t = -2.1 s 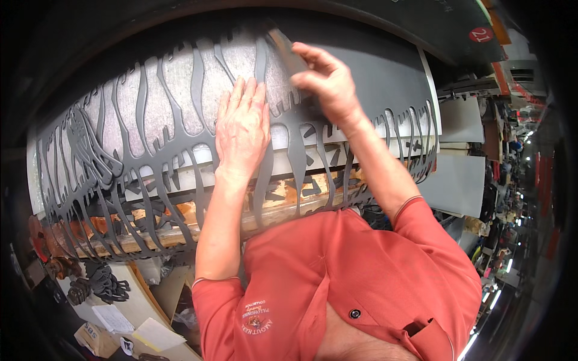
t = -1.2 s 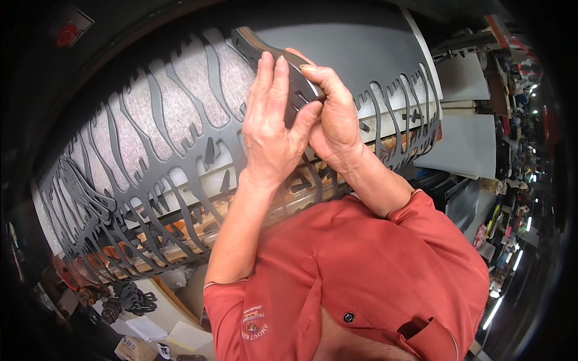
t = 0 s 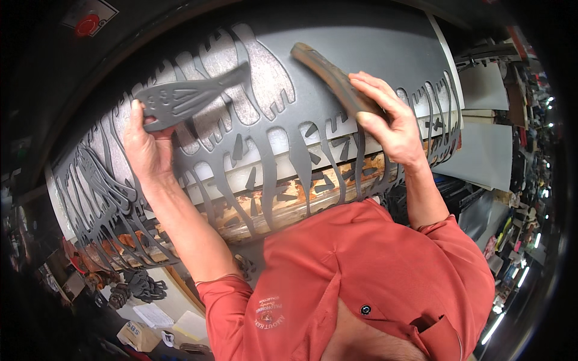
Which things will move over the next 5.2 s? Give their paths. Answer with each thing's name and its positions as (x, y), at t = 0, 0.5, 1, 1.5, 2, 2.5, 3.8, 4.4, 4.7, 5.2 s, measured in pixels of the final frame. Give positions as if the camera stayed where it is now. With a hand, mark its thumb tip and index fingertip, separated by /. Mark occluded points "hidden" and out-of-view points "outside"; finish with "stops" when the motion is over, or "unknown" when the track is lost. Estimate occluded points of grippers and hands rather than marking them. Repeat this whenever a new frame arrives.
metal cutting die: (341, 84) (336, 90) (336, 90) (336, 90) (336, 90) (328, 80) (296, 54) (299, 66) (299, 66) hidden
gray slotted cutout piece: (185, 97) (214, 96) (211, 110) (111, 152) (106, 181) stops
large gray sheet with cutouts: (244, 131) (244, 131) (244, 131) (244, 131) (244, 131) (244, 131) (244, 131) (244, 131) (264, 118) (269, 133)
large white cutting board: (248, 149) (248, 149) (248, 149) (248, 149) (248, 149) (248, 149) (248, 149) (248, 149) (268, 137) (276, 141)
left hand: (132, 104)/(147, 96) (207, 107)/(226, 92) (232, 119)/(240, 108) (113, 156)/(113, 149) (101, 172)/(83, 177) (257, 67)/(243, 44) (315, 110)/(301, 77) (297, 204)/(299, 196) (288, 192)/(290, 196) (285, 182)/(283, 187)
right hand: (358, 116)/(353, 78) (267, 129)/(267, 109) (274, 118)/(268, 104) (303, 143)/(295, 148) (356, 168)/(340, 149) (335, 108)/(346, 69) (310, 57)/(303, 34) (325, 123)/(329, 97) (322, 114)/(327, 91) (402, 99)/(403, 95)

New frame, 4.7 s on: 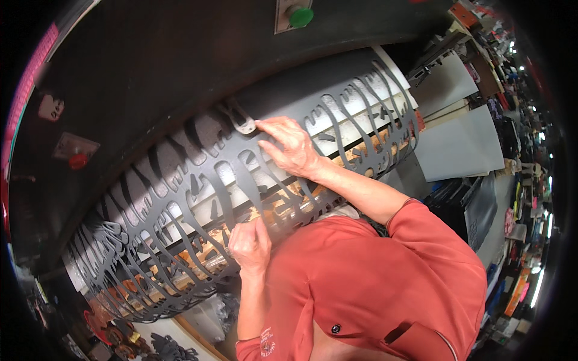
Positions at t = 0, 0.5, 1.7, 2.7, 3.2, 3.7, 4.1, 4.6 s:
metal cutting die: (238, 116) hidden hidden (242, 93) (293, 90) (280, 105) (295, 113) (283, 112)
gray slotted cutout piece: hidden hidden hidden hidden (283, 78) (239, 105) (149, 152) (101, 215)
large gray sheet with cutouts: (221, 161) (227, 171) (220, 170) stops
left hand: (256, 221)/(257, 223) (249, 211)/(249, 217) (291, 197)/(288, 195) (201, 107)/(201, 92) (273, 98)/(272, 80) (228, 117)/(237, 112) (135, 162)/(140, 153) (95, 219)/(89, 222)
right hand: (263, 144)/(259, 123) (314, 103)/(312, 99) (316, 177)/(313, 175) (225, 92)/(228, 50) (274, 134)/(289, 65) (271, 146)/(279, 77) (288, 150)/(309, 88) (286, 152)/(294, 70)

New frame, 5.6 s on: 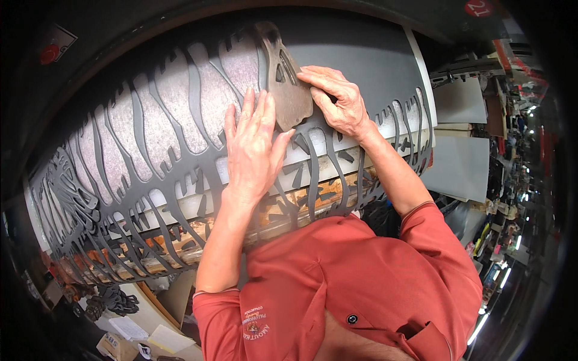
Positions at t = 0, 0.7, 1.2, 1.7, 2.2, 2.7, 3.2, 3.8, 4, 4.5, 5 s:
metal cutting die: (284, 79) (286, 83) (285, 89) hidden hidden hidden (289, 91) (290, 66) (337, 45) (332, 77) (336, 102)
gray slotted cutout piece: hidden hidden hidden hidden hidden hidden hidden hidden (331, 54) (325, 89) (224, 93)
large gray sheet with cutouts: (221, 152) (221, 152) (224, 144) (238, 164) (259, 192) (259, 192) (230, 147) stops
large white cutting board: (224, 168) (224, 168) (224, 160) (241, 166) (255, 177) (255, 177) (235, 173) (256, 156) stops
left hand: (287, 134)/(269, 95) (278, 131)/(263, 94) (267, 208)/(267, 202) (261, 202)/(260, 201) (311, 200)/(309, 194) (305, 191)/(298, 184) (309, 209)/(308, 196) (265, 110)/(264, 87) (272, 110)/(268, 89) (348, 113)/(328, 78) (181, 98)/(201, 92)
right hand: (315, 90)/(301, 75) (289, 123)/(301, 72) (279, 121)/(303, 73) (383, 96)/(386, 93) (329, 163)/(335, 161) (329, 163)/(333, 160) (335, 134)/(337, 126) (290, 91)/(287, 63) (355, 36)/(328, 28) (355, 82)/(333, 66) (366, 112)/(342, 88)

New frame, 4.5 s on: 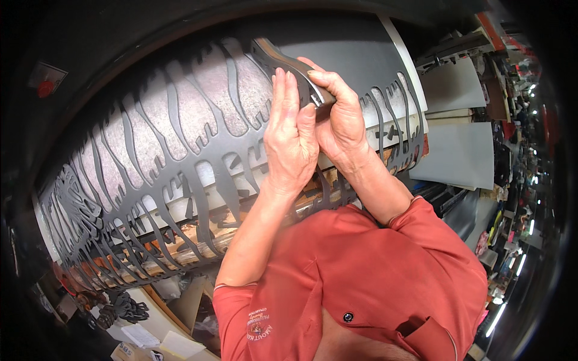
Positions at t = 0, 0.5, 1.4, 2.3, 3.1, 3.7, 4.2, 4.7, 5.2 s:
metal cutting die: (294, 72) (301, 96) (296, 81) (305, 98) (292, 82) (288, 72) (322, 72) (282, 71) (281, 66)
gray slotted cutout piece: (291, 85) (201, 102) (140, 150) (81, 196) stops
left hand: (312, 105)/(289, 74) (160, 112)/(179, 104) (130, 148)/(125, 142) (107, 147)/(93, 145) (306, 137)/(285, 96) (262, 99)/(258, 76) (319, 147)/(324, 128) (283, 130)/(280, 108) (264, 193)/(264, 176)
right hand: (316, 73)/(297, 61) (332, 101)/(308, 82) (275, 133)/(274, 125) (338, 104)/(307, 74) (279, 73)/(284, 34) (268, 66)/(267, 33) (306, 64)/(303, 36) (258, 61)/(253, 37) (293, 117)/(300, 78)

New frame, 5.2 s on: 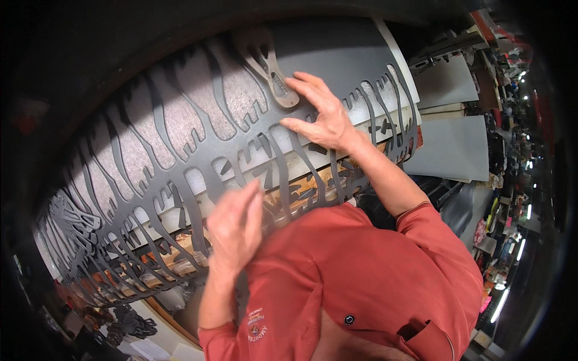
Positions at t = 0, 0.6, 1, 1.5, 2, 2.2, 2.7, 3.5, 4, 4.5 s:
large gray sheet with cutouts: (212, 149) (195, 183) (204, 156) stops
large white cutting board: (219, 167) (201, 207) (186, 236) stops
left hand: (258, 197)/(256, 180) (271, 201)/(269, 197) (263, 176)/(258, 180) (263, 162)/(258, 164) (264, 161)/(259, 165) (264, 162)/(259, 167) (265, 165)/(259, 168) (265, 163)/(259, 166) (265, 169)/(259, 170) (256, 196)/(254, 196)
right hand: (282, 117)/(288, 76) (324, 74)/(327, 64) (305, 135)/(302, 126) (274, 150)/(271, 142) (274, 155)/(270, 147) (274, 157)/(270, 149) (273, 161)/(269, 152) (273, 163)/(269, 154) (273, 161)/(270, 152) (269, 200)/(263, 196)

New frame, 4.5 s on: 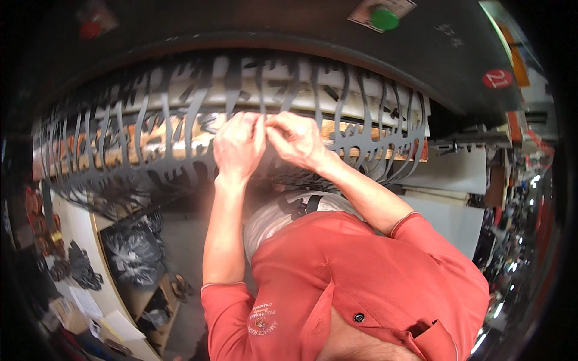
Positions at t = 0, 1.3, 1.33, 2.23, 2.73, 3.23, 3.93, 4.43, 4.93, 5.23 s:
metal cutting die: hidden (318, 50) (320, 50) (367, 32) (358, 42) (367, 64) (367, 68) (345, 43) (333, 47) (336, 44)
gray slotted cutout piece: hidden hidden hidden (365, 7) (335, 9) (282, 2) (96, 66) (111, 45) stops
left hand: (260, 119)/(257, 119) (285, 21)/(287, 13) (284, 22)/(285, 14) (358, 24)/(355, 22) (295, 23)/(305, 24) (281, 25)/(279, 24) (100, 72)/(87, 71) (199, 33)/(191, 22) (325, 85)/(326, 44) (327, 78)/(329, 41)
right hand: (269, 129)/(265, 123) (298, 25)/(327, 20) (300, 24)/(328, 20) (338, 58)/(388, 19) (328, 79)/(387, 19) (338, 90)/(400, 50) (346, 82)/(391, 51) (356, 56)/(334, 37) (333, 76)/(347, 46) (333, 75)/(348, 45)

